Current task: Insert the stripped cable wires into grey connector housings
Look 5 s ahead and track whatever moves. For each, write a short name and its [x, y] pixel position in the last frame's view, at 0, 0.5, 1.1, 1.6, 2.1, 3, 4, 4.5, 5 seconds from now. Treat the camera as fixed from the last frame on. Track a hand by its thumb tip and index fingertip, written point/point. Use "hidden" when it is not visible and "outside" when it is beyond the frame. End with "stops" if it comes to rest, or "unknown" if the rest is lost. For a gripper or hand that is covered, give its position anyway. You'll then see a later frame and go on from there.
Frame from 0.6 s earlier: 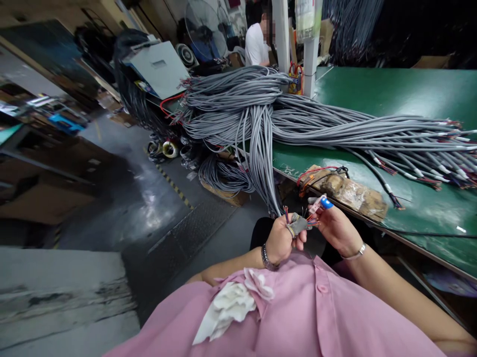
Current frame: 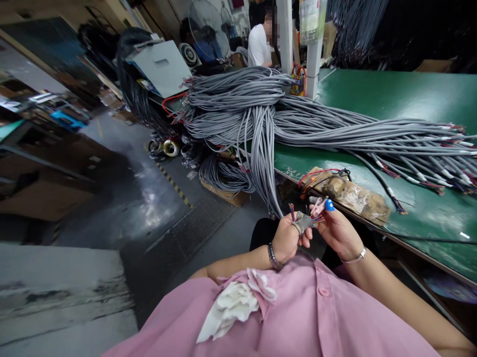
grey cable with stripped coloured wires: [303, 219] [301, 223] [302, 220] [302, 221] [302, 229] [299, 228] [297, 224] stops
left hand: [310, 218]/[308, 228] [308, 224]/[304, 235] [309, 220]/[305, 230] [309, 220]/[304, 230] [311, 234]/[305, 240] [312, 233]/[309, 247] [302, 224]/[302, 236] stops
right hand: [327, 203]/[316, 206] [336, 199]/[318, 207] [330, 202]/[313, 208] [331, 200]/[316, 205] [309, 225]/[310, 227] stops

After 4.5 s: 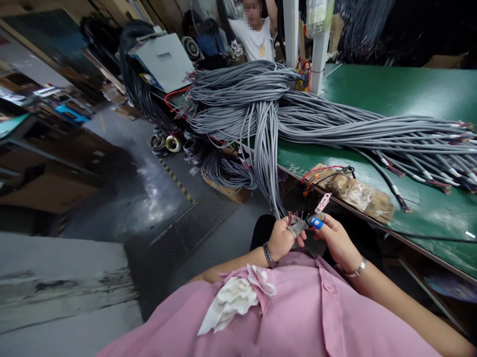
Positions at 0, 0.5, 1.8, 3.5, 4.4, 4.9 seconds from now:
left hand: [304, 222]/[304, 235] [304, 220]/[304, 234] [307, 223]/[305, 233] [315, 216]/[312, 230] [311, 214]/[309, 223] [312, 218]/[308, 227]
right hand: [313, 221]/[313, 225] [311, 222]/[312, 227] [332, 204]/[317, 212] [335, 194]/[317, 204] [337, 201]/[323, 208] [341, 198]/[322, 202]

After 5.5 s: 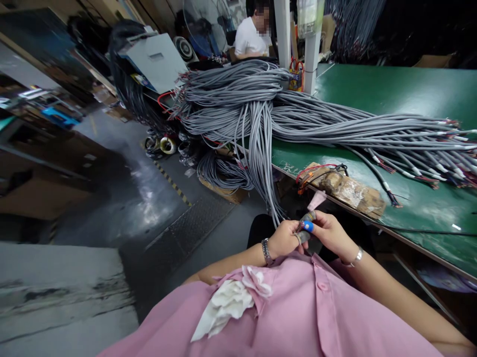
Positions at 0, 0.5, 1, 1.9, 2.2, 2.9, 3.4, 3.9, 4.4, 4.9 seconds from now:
grey cable with stripped coloured wires: [300, 227] [295, 218] [294, 219] [292, 216] [294, 219] [296, 216] [300, 214] [299, 218] [299, 210] [300, 211]
left hand: [314, 235]/[307, 241] [303, 218]/[305, 229] [303, 222]/[303, 236] [301, 219]/[300, 232] [303, 220]/[302, 235] [303, 221]/[302, 232] [312, 220]/[309, 227] [308, 223]/[305, 232] [309, 214]/[310, 222] [311, 216]/[311, 224]
right hand: [304, 225]/[305, 226] [309, 221]/[310, 224] [309, 220]/[310, 226] [305, 215]/[303, 216] [303, 215]/[306, 219] [329, 199]/[314, 207] [324, 195]/[316, 204] [325, 195]/[316, 201] [328, 196]/[314, 205] [328, 194]/[314, 200]

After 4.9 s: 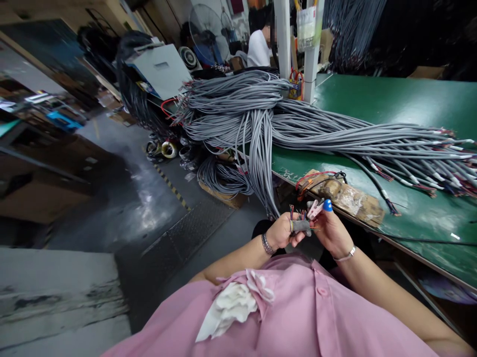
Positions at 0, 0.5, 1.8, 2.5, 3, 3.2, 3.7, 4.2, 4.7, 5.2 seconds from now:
left hand: [311, 224]/[311, 231] [304, 227]/[304, 236] [304, 221]/[303, 232] [299, 221]/[300, 232] [302, 217]/[303, 228] [304, 219]/[303, 232] [301, 227]/[300, 239] [299, 226]/[300, 236] [309, 221]/[307, 232] [305, 227]/[308, 227]
right hand: [327, 202]/[313, 208] [321, 207]/[314, 213] [325, 204]/[311, 211] [328, 202]/[314, 207] [324, 205]/[316, 206] [323, 205]/[315, 206] [311, 225]/[310, 227] [318, 215]/[316, 220] [324, 202]/[314, 206] [331, 209]/[319, 216]

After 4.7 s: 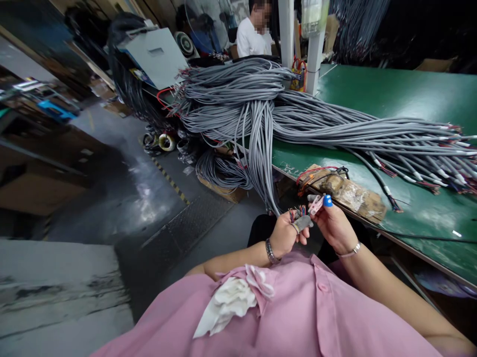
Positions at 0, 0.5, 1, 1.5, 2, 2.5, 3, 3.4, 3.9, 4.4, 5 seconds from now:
grey cable with stripped coloured wires: hidden hidden [301, 231] [303, 231] [295, 226] [303, 224] [302, 222] [300, 221] [308, 228] stops
left hand: [310, 217]/[308, 227] [306, 223]/[308, 222] [314, 241]/[312, 219] [308, 242]/[302, 240] [300, 232]/[296, 242] [308, 228]/[306, 240] [305, 225]/[305, 235] [302, 222]/[301, 234] [306, 226]/[303, 234] [307, 223]/[310, 227] [307, 228]/[304, 234]
right hand: [326, 198]/[315, 201] [333, 205]/[320, 212] [307, 245]/[306, 232] [309, 233]/[310, 234] [302, 229]/[303, 231] [312, 227]/[309, 226] [309, 222]/[310, 226] [308, 222]/[309, 226] [327, 199]/[312, 208] [328, 198]/[311, 203] [334, 197]/[316, 206]

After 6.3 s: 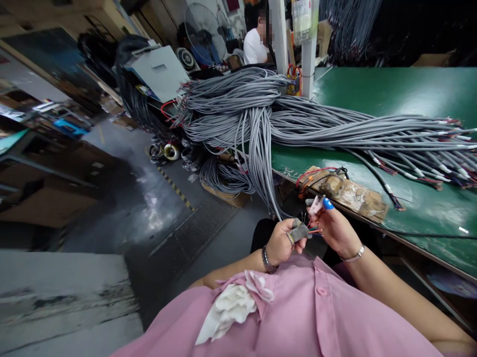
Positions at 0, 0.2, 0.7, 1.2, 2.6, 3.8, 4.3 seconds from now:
grey cable with stripped coloured wires: [306, 226] [304, 223] [305, 222] [302, 219] [302, 228] [300, 227] [295, 223]
right hand: [326, 200]/[314, 208] [324, 201]/[315, 207] [327, 199]/[314, 206] [329, 200]/[315, 208] [310, 233]/[307, 229] [304, 228]/[308, 231] [302, 223]/[305, 227]

